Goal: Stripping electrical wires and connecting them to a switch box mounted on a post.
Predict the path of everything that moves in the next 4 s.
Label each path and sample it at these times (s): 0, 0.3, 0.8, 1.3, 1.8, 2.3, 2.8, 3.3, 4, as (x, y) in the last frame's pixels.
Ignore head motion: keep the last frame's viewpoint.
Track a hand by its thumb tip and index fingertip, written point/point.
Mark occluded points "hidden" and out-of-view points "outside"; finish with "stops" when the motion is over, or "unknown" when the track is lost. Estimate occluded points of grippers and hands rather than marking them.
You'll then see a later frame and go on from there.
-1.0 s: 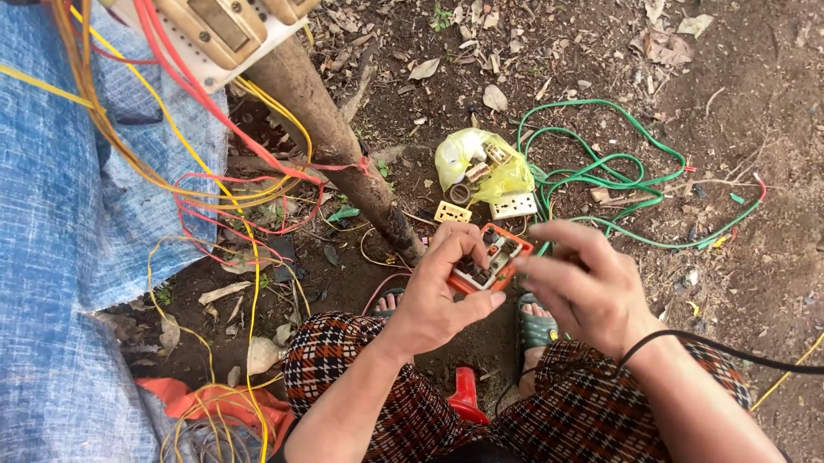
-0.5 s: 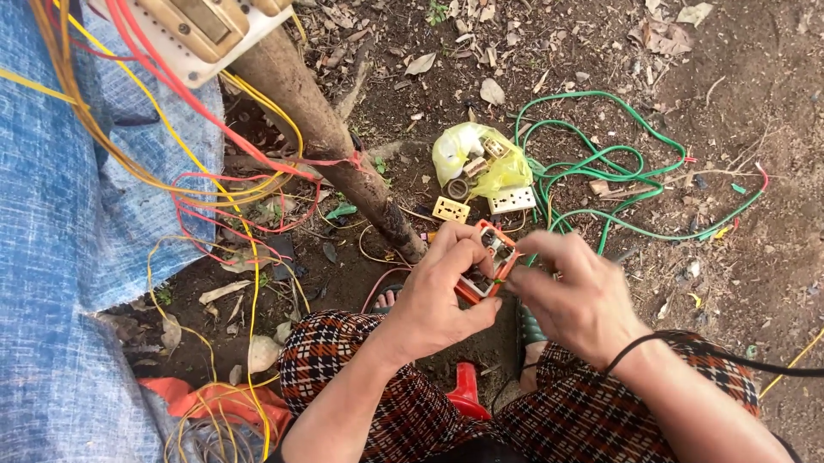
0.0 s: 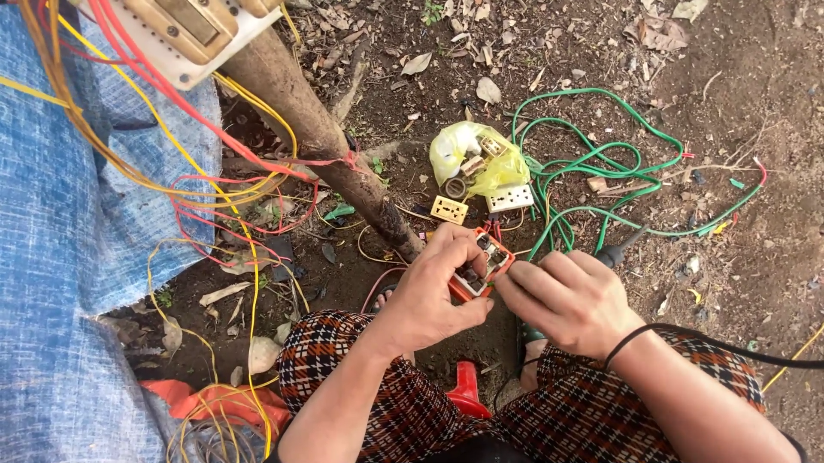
orange electrical socket box: (480, 264) (481, 262) (496, 241) (484, 252) (481, 245) (483, 251) (475, 208) (452, 174) (470, 182)
left hand: (486, 302)/(478, 279) (481, 299)/(479, 279) (492, 277)/(492, 285) (484, 290)/(478, 274) (482, 281)/(472, 268) (490, 291)/(469, 265) (487, 245)/(467, 197) (464, 194)/(442, 165) (451, 186)/(443, 179)
right hand: (508, 290)/(503, 286) (508, 287)/(507, 283) (505, 281)/(506, 294) (506, 283)/(504, 281) (502, 277)/(505, 288) (497, 270)/(489, 271) (499, 234)/(503, 217) (545, 166)/(551, 142) (444, 197)/(447, 192)

